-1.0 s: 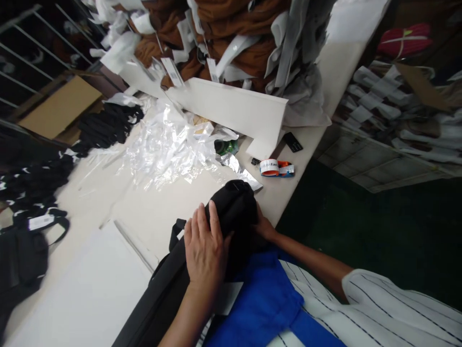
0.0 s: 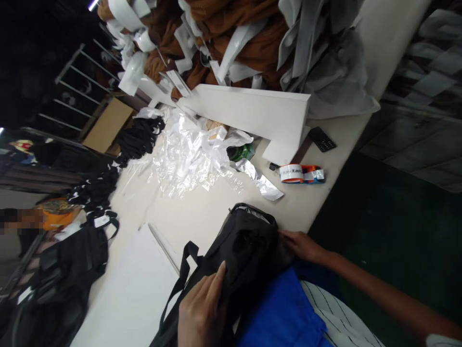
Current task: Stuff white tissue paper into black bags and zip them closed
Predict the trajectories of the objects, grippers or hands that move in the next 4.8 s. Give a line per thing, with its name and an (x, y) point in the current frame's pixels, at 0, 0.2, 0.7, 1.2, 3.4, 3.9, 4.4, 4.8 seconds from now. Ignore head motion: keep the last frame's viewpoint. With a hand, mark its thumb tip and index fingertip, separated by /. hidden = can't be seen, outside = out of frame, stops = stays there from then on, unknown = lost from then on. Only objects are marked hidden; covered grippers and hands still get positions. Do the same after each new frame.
black bag with hang tag: (220, 280) (217, 273) (209, 273) (211, 267) (230, 266) (213, 300) (196, 293) (200, 283)
left hand: (219, 287)/(224, 264) (227, 274)/(232, 251) (217, 267)/(223, 239) (213, 258)/(220, 235) (218, 231)/(218, 224) (184, 341)/(168, 289) (166, 326)/(161, 310) (166, 322)/(160, 308)
right hand: (282, 240)/(272, 229) (264, 205)/(259, 203) (231, 209)/(233, 208) (230, 211)/(230, 209) unknown

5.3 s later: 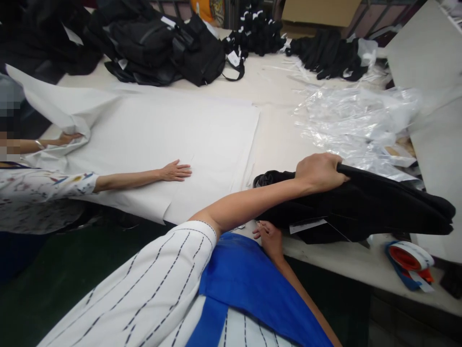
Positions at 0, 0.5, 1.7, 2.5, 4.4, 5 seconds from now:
black bag with hang tag: (350, 204) (338, 200) (328, 206) (336, 224) hidden hidden
left hand: (351, 176)/(334, 175) (332, 166)/(319, 172) (244, 211)/(246, 213) (252, 189)/(256, 192) unknown
right hand: (258, 223)/(256, 224) (246, 210)/(243, 216) (278, 190)/(274, 182) (291, 235)/(280, 230) unknown

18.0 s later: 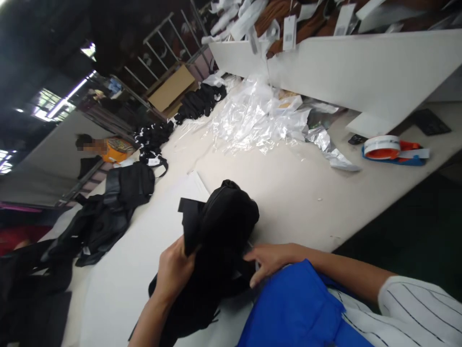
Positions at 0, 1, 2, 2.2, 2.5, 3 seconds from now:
black bag with hang tag: (208, 255) (233, 296) (219, 280) (191, 264) (187, 262) (203, 262)
left hand: (197, 246)/(193, 248) (174, 329)/(183, 306) (162, 271)/(183, 252) (149, 279)/(179, 269) (159, 256)/(133, 250) (185, 274)/(187, 242)

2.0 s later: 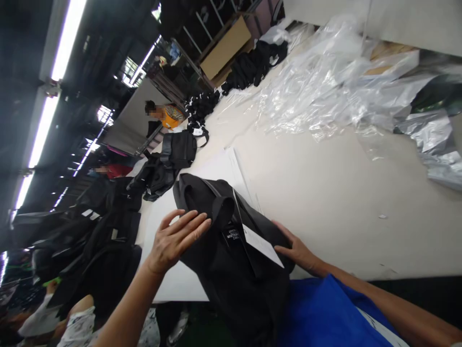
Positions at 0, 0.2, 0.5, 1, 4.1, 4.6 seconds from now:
black bag with hang tag: (235, 255) (214, 233) (210, 228) (224, 234) (249, 269) (273, 265)
left hand: (190, 230)/(208, 222) (181, 231)/(203, 233) (191, 216)/(173, 205) (208, 237)/(214, 213) (204, 284)/(225, 269) (338, 289)/(344, 253)
right hand: (276, 247)/(273, 221) (278, 288)/(260, 280) (251, 233)/(245, 212) (283, 220)/(277, 216) (343, 243)/(335, 248) unknown

